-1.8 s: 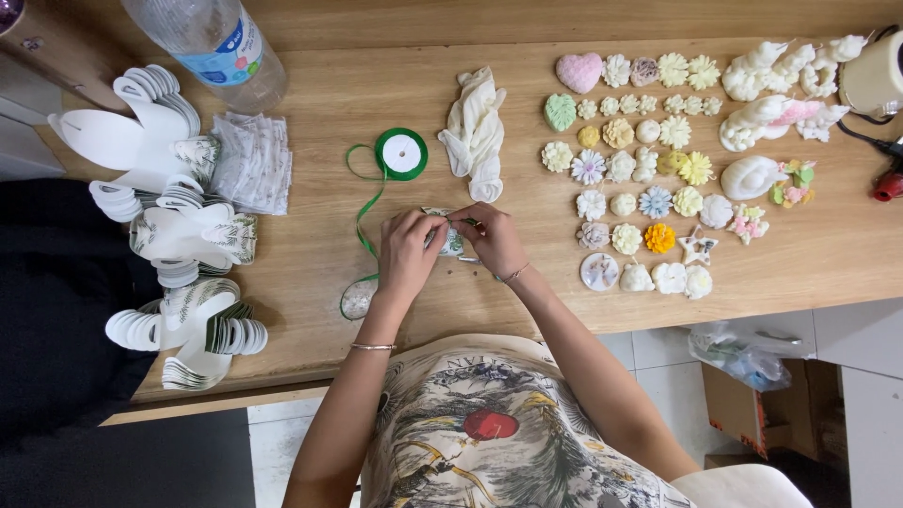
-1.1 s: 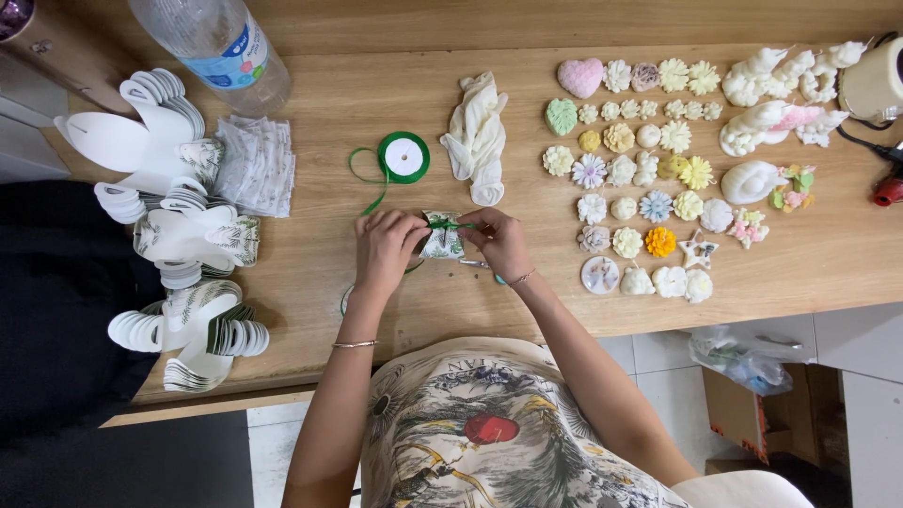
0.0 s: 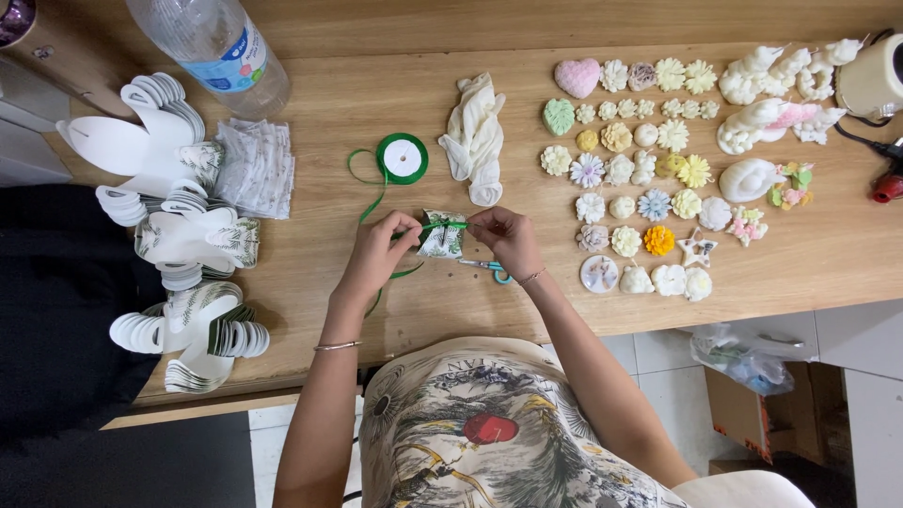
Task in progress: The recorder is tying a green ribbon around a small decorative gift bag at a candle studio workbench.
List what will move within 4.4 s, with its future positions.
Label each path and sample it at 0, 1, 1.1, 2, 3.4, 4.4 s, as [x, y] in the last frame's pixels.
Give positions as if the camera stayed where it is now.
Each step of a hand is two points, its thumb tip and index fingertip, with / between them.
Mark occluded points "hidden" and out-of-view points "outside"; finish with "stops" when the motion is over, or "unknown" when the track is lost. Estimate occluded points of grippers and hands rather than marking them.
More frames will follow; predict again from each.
left hand: [418, 231]/[415, 228] [443, 223]/[443, 215] [444, 224]/[443, 215] [436, 219]/[430, 211] [413, 216]/[406, 210] [442, 231]/[435, 222]
right hand: [471, 229]/[471, 223] [474, 226]/[468, 215] [474, 223]/[469, 214] [473, 216]/[471, 204] [446, 246]/[447, 203] [448, 252]/[451, 252]

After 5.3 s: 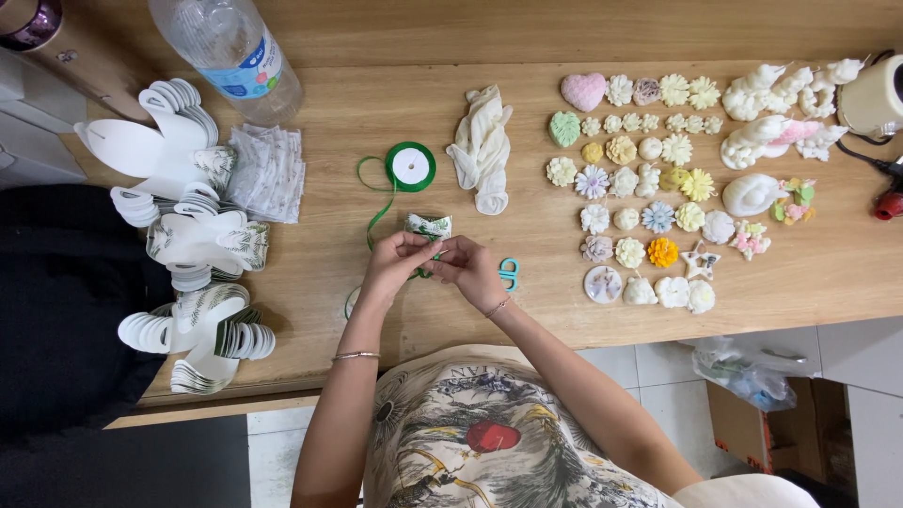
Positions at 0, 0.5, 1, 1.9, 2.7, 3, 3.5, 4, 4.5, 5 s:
small leaf-patterned paper gift bag: [427, 230] [423, 232] [423, 230] [418, 248] [432, 256] [434, 249] stops
left hand: [437, 245]/[430, 246] [427, 250]/[425, 252] [430, 247]/[430, 248] [414, 245]/[417, 248] [420, 246]/[423, 249] [420, 245]/[422, 249] [420, 249]/[423, 252] [424, 256]/[425, 258] [429, 260]/[428, 255] [440, 274]/[432, 261]
right hand: [432, 263]/[434, 250] [440, 259]/[439, 248] [456, 244]/[447, 234] [434, 252]/[425, 226] [445, 258]/[440, 236] [453, 254]/[454, 230] [448, 256]/[444, 260] stops

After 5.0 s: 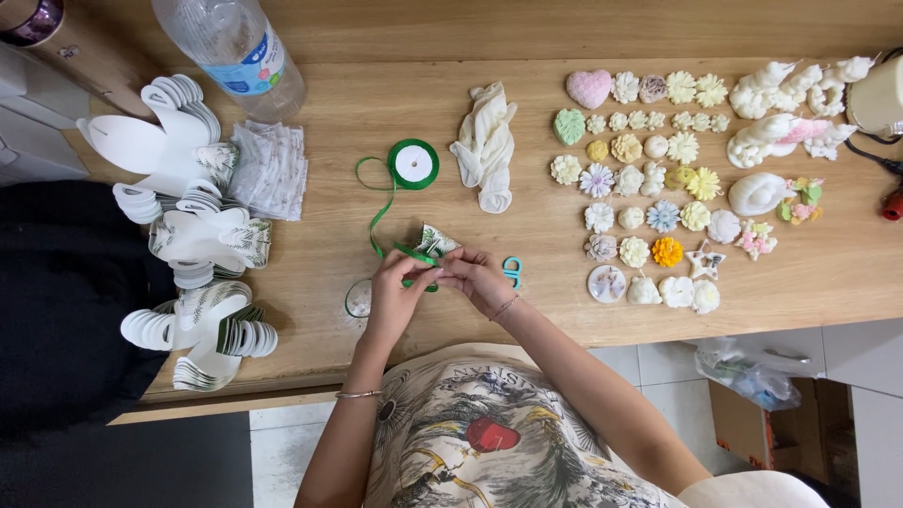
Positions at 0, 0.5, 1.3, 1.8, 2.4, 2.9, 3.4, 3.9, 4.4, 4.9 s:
green satin ribbon: [420, 257] [429, 257] [424, 251] [427, 249] [439, 252] [441, 252] [440, 250] [445, 245] [436, 223] [427, 232]
left hand: [440, 275]/[432, 263] [424, 260]/[421, 258] [431, 261]/[416, 235] [414, 250]/[405, 238] [413, 248]/[407, 244] [426, 261]/[422, 265] [417, 254]/[413, 261] [433, 247]/[437, 247] [430, 236]/[429, 227] [427, 250]/[423, 248]
right hand: [448, 261]/[446, 260] [447, 261]/[443, 255] [439, 260]/[430, 250] [466, 265]/[468, 261] [489, 258]/[492, 256] [470, 262]/[468, 259] [476, 248]/[471, 250] [468, 238]/[468, 251] [458, 227]/[443, 224] [445, 232]/[441, 227]

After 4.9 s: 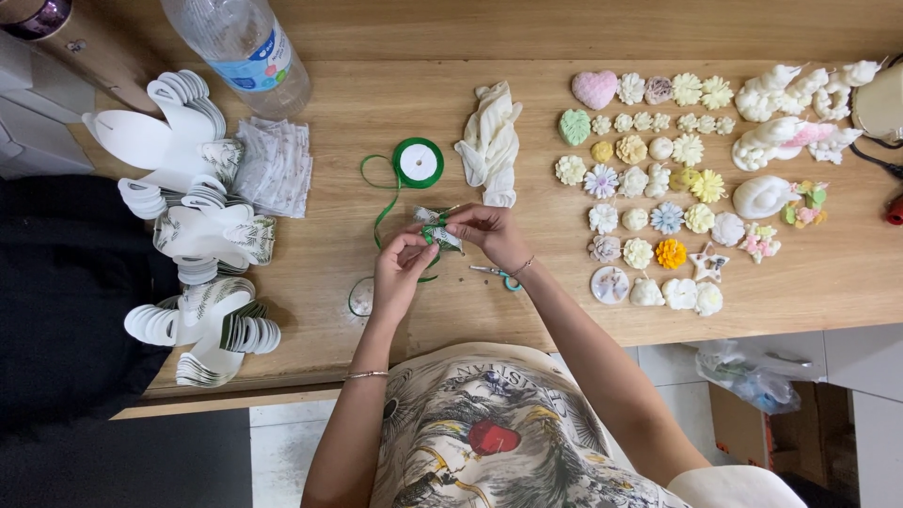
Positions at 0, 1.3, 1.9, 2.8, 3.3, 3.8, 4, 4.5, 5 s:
small leaf-patterned paper gift bag: [439, 230] [436, 220] [438, 224] [446, 223] [451, 224] [456, 223] stops
green satin ribbon: [433, 230] [450, 250] [450, 242] [449, 241] [451, 245] [451, 244] stops
left hand: [433, 248]/[429, 246] [442, 250]/[440, 248] [435, 245]/[434, 239] [442, 246]/[440, 239] [440, 248]/[437, 239] [444, 245]/[440, 235] [446, 241]/[445, 234] [448, 236]/[445, 222] [450, 235]/[444, 224]
right hand: [451, 230]/[447, 225] [450, 246]/[439, 239] [458, 241]/[450, 222] [462, 243]/[456, 234] [461, 252]/[456, 244] [469, 254]/[464, 235] [471, 241]/[474, 219] [461, 237]/[476, 211] [464, 236]/[477, 213]

